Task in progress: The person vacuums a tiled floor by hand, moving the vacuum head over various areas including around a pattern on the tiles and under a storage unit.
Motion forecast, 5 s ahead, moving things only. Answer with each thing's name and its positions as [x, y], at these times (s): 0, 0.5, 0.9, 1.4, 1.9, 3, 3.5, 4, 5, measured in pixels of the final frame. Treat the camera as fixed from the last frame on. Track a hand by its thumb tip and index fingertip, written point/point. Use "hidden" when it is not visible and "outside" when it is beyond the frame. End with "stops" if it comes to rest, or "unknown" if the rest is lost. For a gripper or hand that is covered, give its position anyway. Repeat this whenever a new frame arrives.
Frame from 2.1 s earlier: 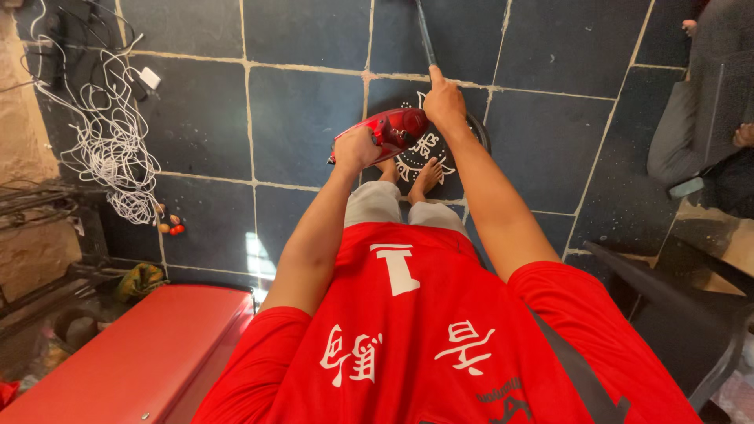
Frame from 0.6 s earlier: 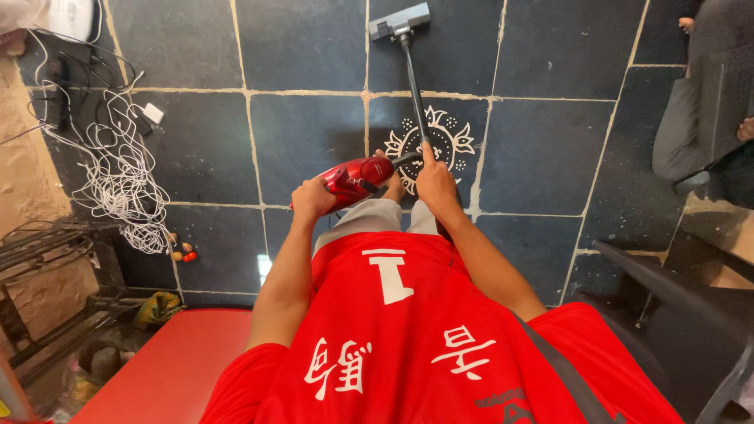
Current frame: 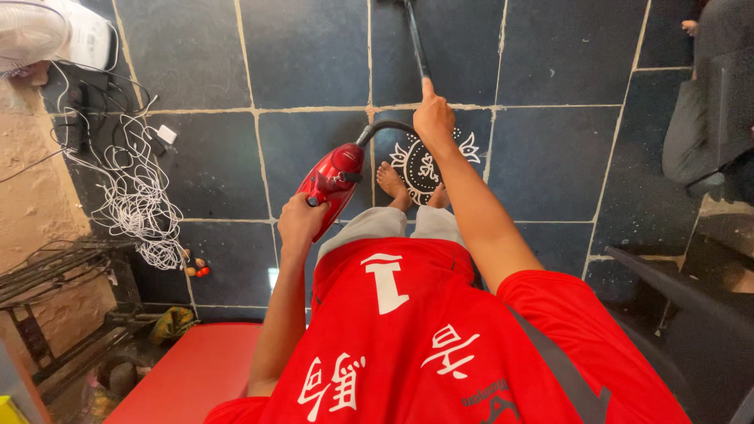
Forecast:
red vacuum cleaner body: [330, 186] [329, 190] [313, 213] [300, 243] [303, 238] [413, 126] [438, 38] outside outside
black vacuum wand with floor head: [419, 49] [424, 65] [423, 79] [410, 85] [404, 85] outside outside outside outside
left hand: [326, 203]/[315, 204] [329, 200]/[313, 210] [314, 231]/[297, 241] [300, 269]/[285, 284] [308, 262]/[294, 278] [421, 152]/[402, 179] [439, 53]/[416, 79] outside/[426, 7] outside
right hand: [428, 104]/[428, 77] [430, 128]/[437, 100] [431, 150]/[440, 125] [416, 152]/[427, 135] [403, 141]/[405, 153] outside outside outside outside

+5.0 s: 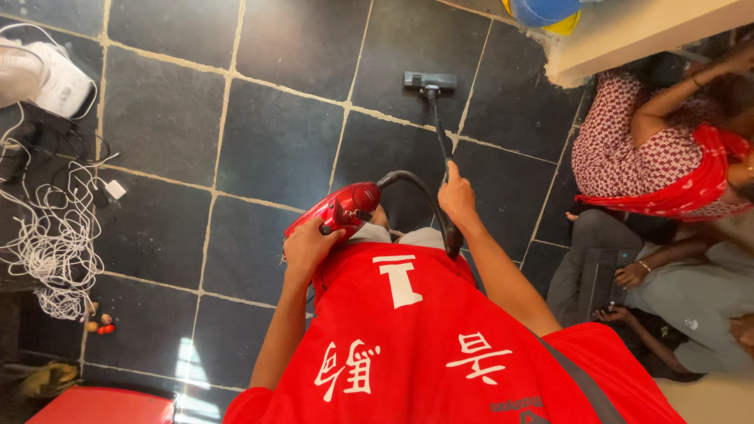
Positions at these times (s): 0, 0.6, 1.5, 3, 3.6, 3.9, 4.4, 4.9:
red vacuum cleaner body: [338, 213] [359, 208] [416, 185] [358, 33] [358, 19] [369, 7] outside outside
black vacuum wand with floor head: [439, 127] [448, 76] [473, 79] outside outside outside outside outside
left hand: [344, 231]/[325, 234] [368, 223]/[350, 230] [429, 202]/[406, 207] [365, 48]/[344, 63] [367, 33]/[344, 49] [375, 22]/[350, 42] outside/[369, 13] outside
right hand: [448, 182]/[453, 159] [457, 127]/[456, 103] [507, 130]/[500, 106] [499, 6]/outside outside outside outside outside

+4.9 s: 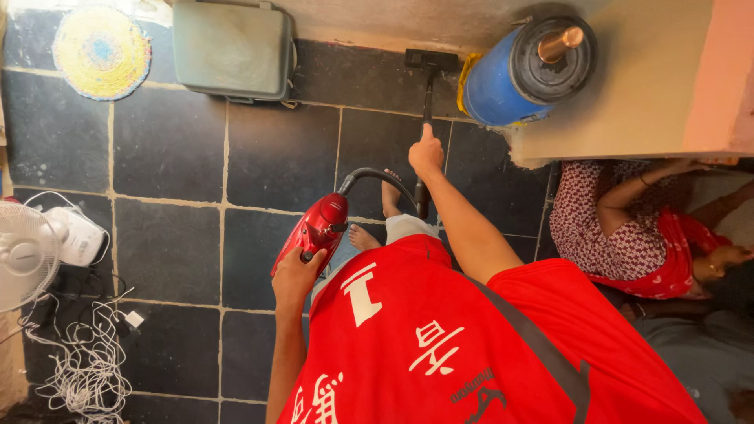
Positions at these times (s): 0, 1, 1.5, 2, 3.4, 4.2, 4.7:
red vacuum cleaner body: [316, 233] [304, 270] [318, 262] [328, 267] [295, 324] [343, 316] [359, 307]
black vacuum wand with floor head: [428, 100] [339, 94] [379, 107] [434, 131] [310, 190] [260, 155] [292, 160]
left hand: [323, 249]/[308, 261] [310, 288]/[306, 306] [322, 278]/[310, 295] [331, 284]/[316, 293] [307, 339]/[298, 339] [357, 321]/[363, 335] [376, 309]/[379, 322]
right hand: [421, 145]/[428, 124] [352, 143]/[347, 120] [401, 158]/[398, 138] [436, 178]/[441, 158] [353, 212]/[337, 193] [301, 156]/[280, 147] [348, 158]/[326, 150]

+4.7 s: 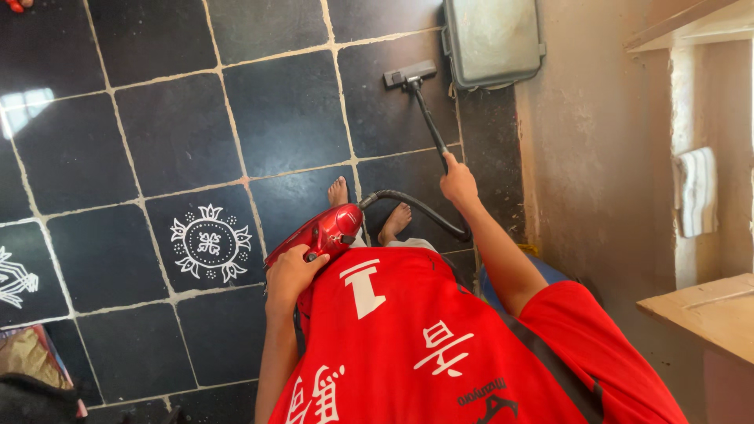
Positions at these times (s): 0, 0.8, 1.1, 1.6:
red vacuum cleaner body: [320, 236] [315, 205] [286, 156] [287, 92]
black vacuum wand with floor head: [429, 121] [413, 88] [389, 36] outside
left hand: [327, 255]/[310, 260] [316, 220]/[298, 233] [292, 169]/[278, 184] [295, 105]/[281, 105]
right hand: [446, 175]/[447, 152] [429, 141]/[432, 119] [405, 92]/[410, 68] [365, 26]/[374, 3]

